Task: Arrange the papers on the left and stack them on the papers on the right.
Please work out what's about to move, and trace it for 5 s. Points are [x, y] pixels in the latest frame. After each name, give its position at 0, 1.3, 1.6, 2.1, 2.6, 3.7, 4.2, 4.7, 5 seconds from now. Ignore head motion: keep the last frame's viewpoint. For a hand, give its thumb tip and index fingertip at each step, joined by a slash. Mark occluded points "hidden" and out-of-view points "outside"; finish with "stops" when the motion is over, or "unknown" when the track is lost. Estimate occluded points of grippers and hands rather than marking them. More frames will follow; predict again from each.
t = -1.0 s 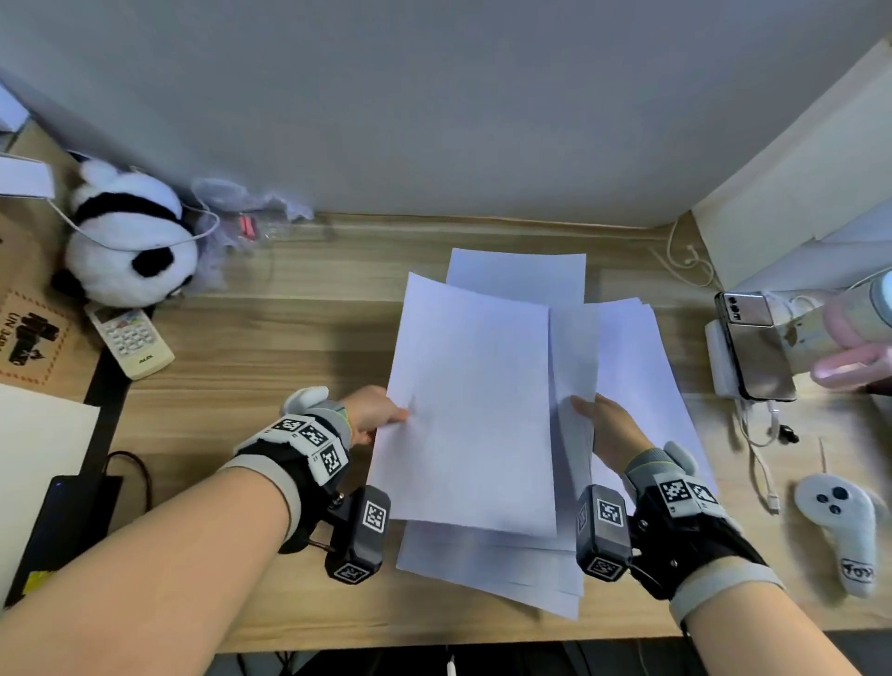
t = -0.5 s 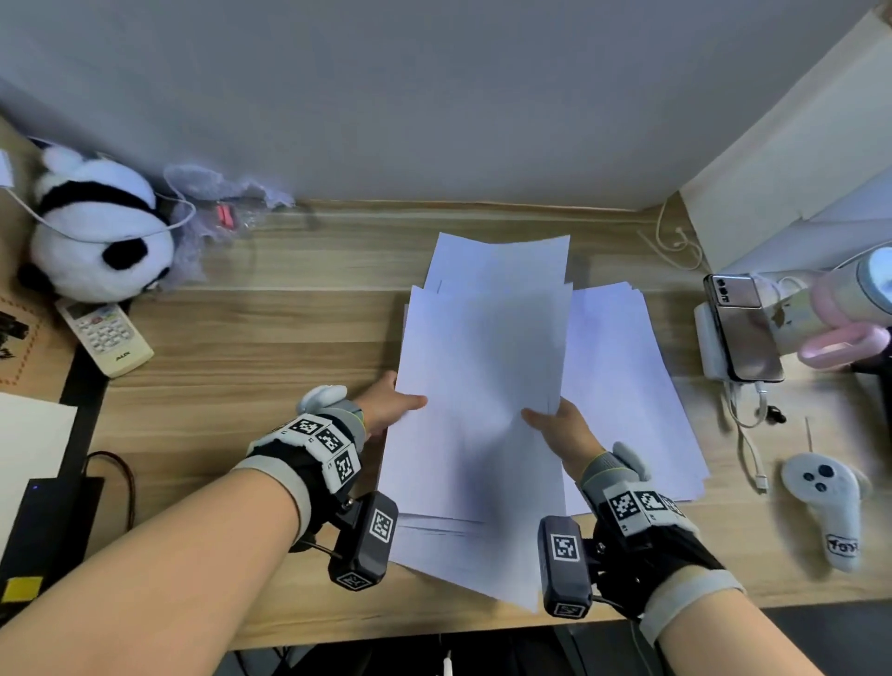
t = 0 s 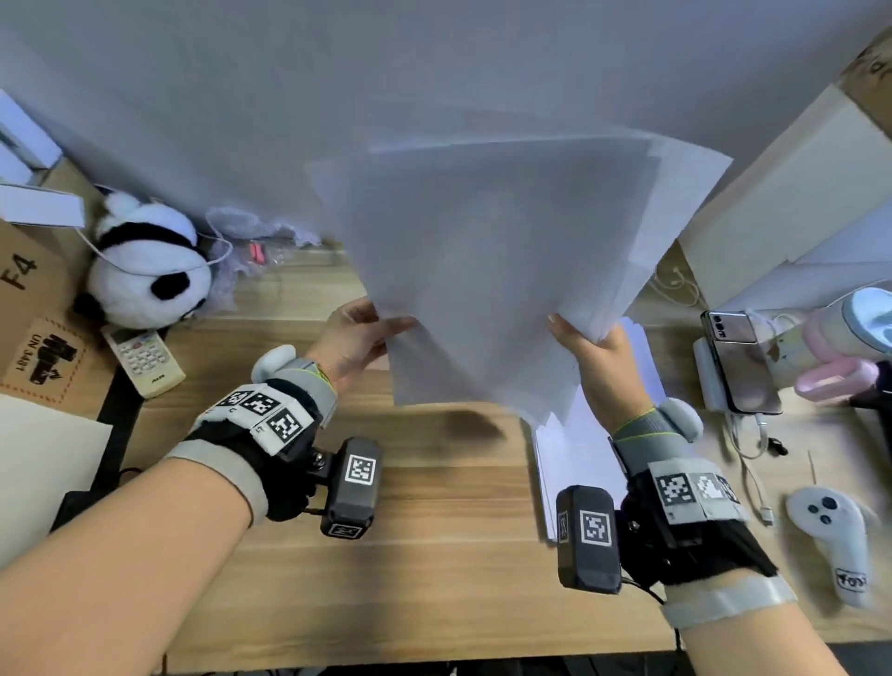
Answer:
bunch of white paper sheets: [495, 272] [435, 482] [438, 504] [438, 487] [441, 447] [479, 291] [476, 305] [462, 319] [463, 322]
single white paper sheet: hidden [599, 273] [546, 308] [455, 467] hidden hidden hidden hidden hidden
left hand: [408, 326]/[409, 310] [363, 406]/[364, 408] [358, 423]/[368, 423] [351, 386]/[363, 409] [377, 427]/[378, 413] [407, 298]/[400, 282] [416, 306]/[402, 295] [416, 326]/[403, 315] [405, 361]/[401, 350]
right hand: [547, 317]/[544, 301] [650, 297]/[642, 305] [603, 331]/[596, 333] [515, 418]/[511, 430] [510, 413]/[522, 402] [534, 324]/[538, 305] [518, 320]/[525, 315] [517, 314]/[526, 309] [508, 353]/[504, 347]

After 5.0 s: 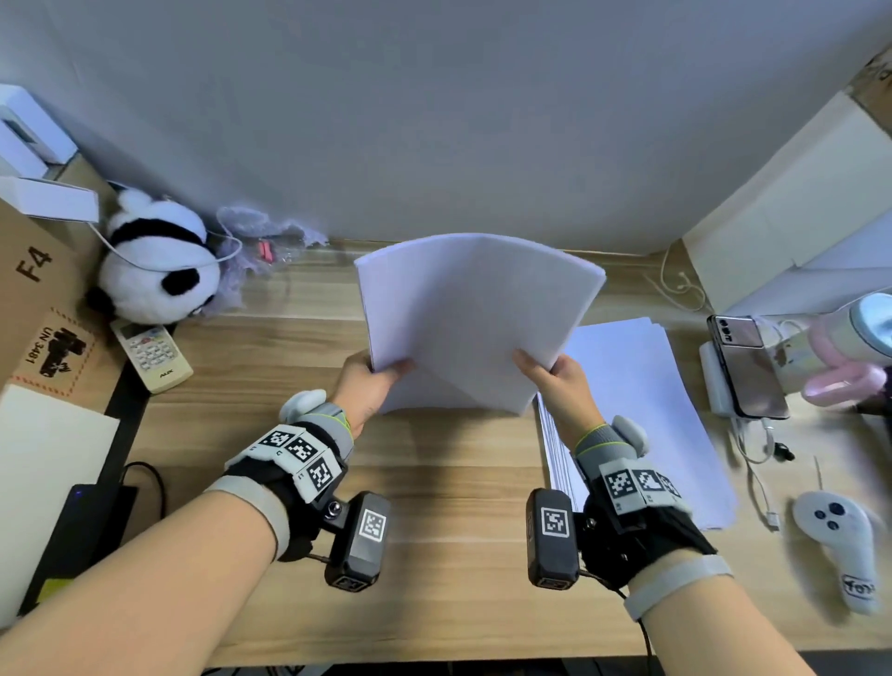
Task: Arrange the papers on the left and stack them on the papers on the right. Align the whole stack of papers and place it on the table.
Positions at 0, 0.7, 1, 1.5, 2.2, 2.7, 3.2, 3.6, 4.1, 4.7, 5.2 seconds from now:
bunch of white paper sheets: [471, 321] [594, 416] [622, 420] [556, 439] [515, 321] [515, 304] [513, 308] [510, 310] [495, 367] [508, 284] [491, 307]
stack of white paper: [641, 411] [641, 411] [641, 411] [612, 393] hidden hidden hidden hidden hidden hidden hidden
left hand: [413, 359]/[409, 349] [531, 416]/[532, 407] [552, 411]/[555, 402] [514, 427]/[511, 428] [461, 332]/[450, 316] [433, 204]/[394, 258] [443, 199]/[433, 269] [471, 225]/[463, 261] [448, 265]/[451, 250] [452, 316]/[445, 312] [447, 323]/[439, 320]
right hand: [517, 352]/[512, 346] [648, 414]/[651, 415] [675, 422]/[674, 426] [590, 441]/[591, 437] [557, 331]/[568, 319] [638, 240]/[609, 262] [632, 245]/[619, 259] [622, 271]/[611, 268] [534, 340]/[543, 314] [553, 294]/[559, 282] [532, 325]/[535, 317]

